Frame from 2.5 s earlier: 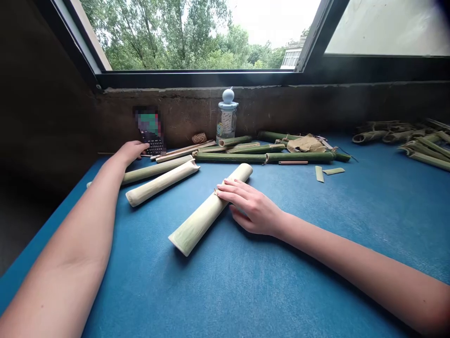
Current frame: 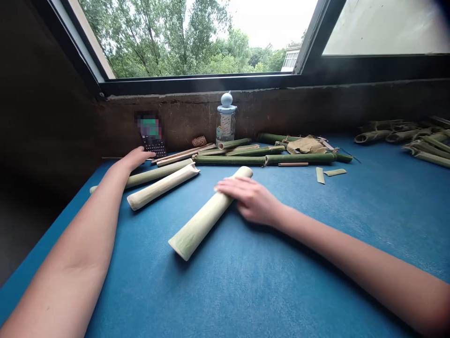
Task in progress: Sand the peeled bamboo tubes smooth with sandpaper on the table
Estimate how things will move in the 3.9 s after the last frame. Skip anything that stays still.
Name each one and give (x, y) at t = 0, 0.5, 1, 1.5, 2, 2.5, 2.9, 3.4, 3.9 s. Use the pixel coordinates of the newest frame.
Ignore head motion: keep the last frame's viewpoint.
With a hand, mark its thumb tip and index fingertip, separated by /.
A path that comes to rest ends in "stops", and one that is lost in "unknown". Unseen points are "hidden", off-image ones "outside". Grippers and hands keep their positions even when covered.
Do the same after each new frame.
wide peeled bamboo tube: (210, 214) (219, 223) (215, 221) (209, 217) (206, 216) (204, 213) (205, 216) (207, 215) (205, 212)
small folded piece of sandpaper: hidden hidden (227, 189) (223, 193) (234, 183) (234, 175) (232, 191) (229, 199) (225, 207)
right hand: (240, 205)/(216, 194) (241, 211)/(220, 197) (232, 217)/(215, 203) (240, 213)/(220, 200) (241, 208)/(223, 187) (241, 203)/(223, 181) (242, 195)/(230, 168) (236, 225)/(212, 215) (230, 228)/(216, 222)

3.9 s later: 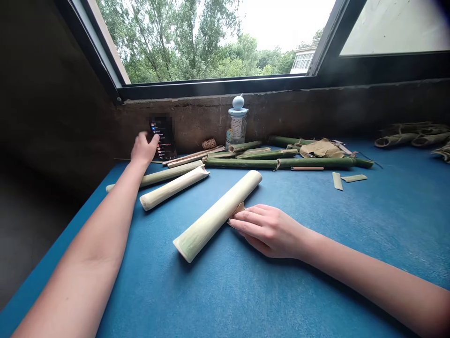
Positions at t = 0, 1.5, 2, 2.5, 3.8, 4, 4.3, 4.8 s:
wide peeled bamboo tube: (217, 215) (208, 207) (206, 207) (211, 213) (222, 224) (224, 226) (226, 228) (236, 239)
small folded piece of sandpaper: (238, 211) (242, 174) (228, 184) (237, 180) (227, 206) (227, 211) (236, 202) (236, 229)
right hand: (243, 233)/(228, 226) (251, 182)/(243, 181) (240, 186)/(224, 184) (249, 187)/(230, 185) (249, 209)/(224, 206) (250, 213)/(224, 209) (255, 212)/(230, 207) (265, 222)/(234, 216)

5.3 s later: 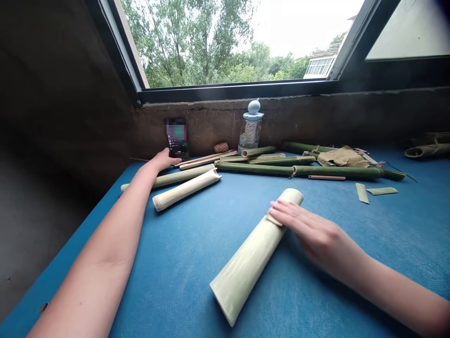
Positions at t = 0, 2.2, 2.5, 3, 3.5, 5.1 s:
wide peeled bamboo tube: (257, 253) (265, 268) (265, 268) (268, 268) (273, 271) (284, 278)
small folded piece of sandpaper: (275, 219) (274, 268) (277, 259) (287, 237) (282, 255) (304, 219)
right hand: (298, 232)/(265, 220) (314, 257)/(271, 244) (318, 253)/(276, 238) (323, 260)/(278, 241) (323, 262)/(277, 247) (335, 228)/(300, 214)

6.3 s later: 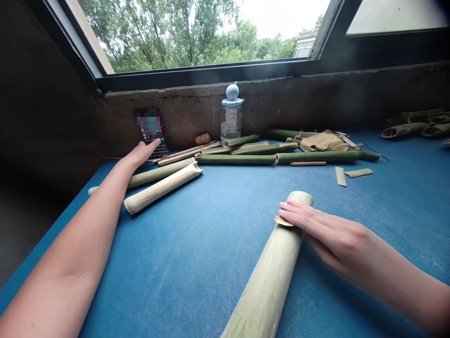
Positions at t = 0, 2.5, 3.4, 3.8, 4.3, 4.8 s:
wide peeled bamboo tube: (274, 269) (282, 268) (299, 274) (294, 276) (294, 276) (299, 277)
small folded piece of sandpaper: (284, 220) hidden (302, 244) (296, 219) (299, 219) (308, 218)
left hand: (161, 141)/(146, 144) (165, 139)/(139, 136) (158, 139)/(145, 141) (160, 138)/(144, 145) (143, 130)/(145, 148) unknown

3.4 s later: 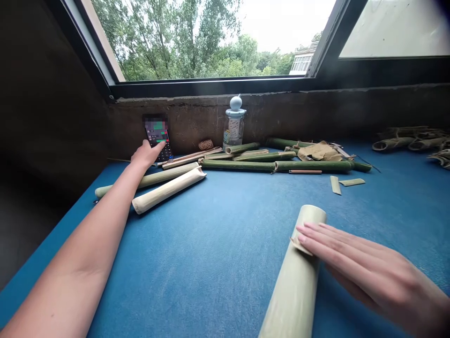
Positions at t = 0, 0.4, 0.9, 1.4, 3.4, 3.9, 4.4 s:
wide peeled bamboo tube: (298, 279) (293, 280) (294, 281) (298, 282) (290, 277) (286, 276) (289, 279)
small folded piece of sandpaper: (302, 245) (296, 222) (300, 223) (307, 222) (296, 248) (299, 225) (301, 227)
left hand: (165, 143)/(151, 145) (167, 143)/(151, 148) (151, 135)/(151, 151) unknown
right hand: (329, 252)/(302, 239) (326, 238)/(300, 224) (320, 230)/(301, 225) (321, 229)/(304, 219) (336, 258)/(301, 249) (325, 243)/(297, 231) (325, 245)/(300, 237)

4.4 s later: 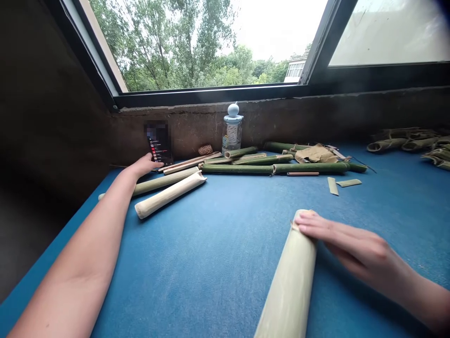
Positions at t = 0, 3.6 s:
small folded piece of sandpaper: (298, 226) (287, 282)
right hand: (322, 244)/(297, 236) (322, 278)/(292, 270)

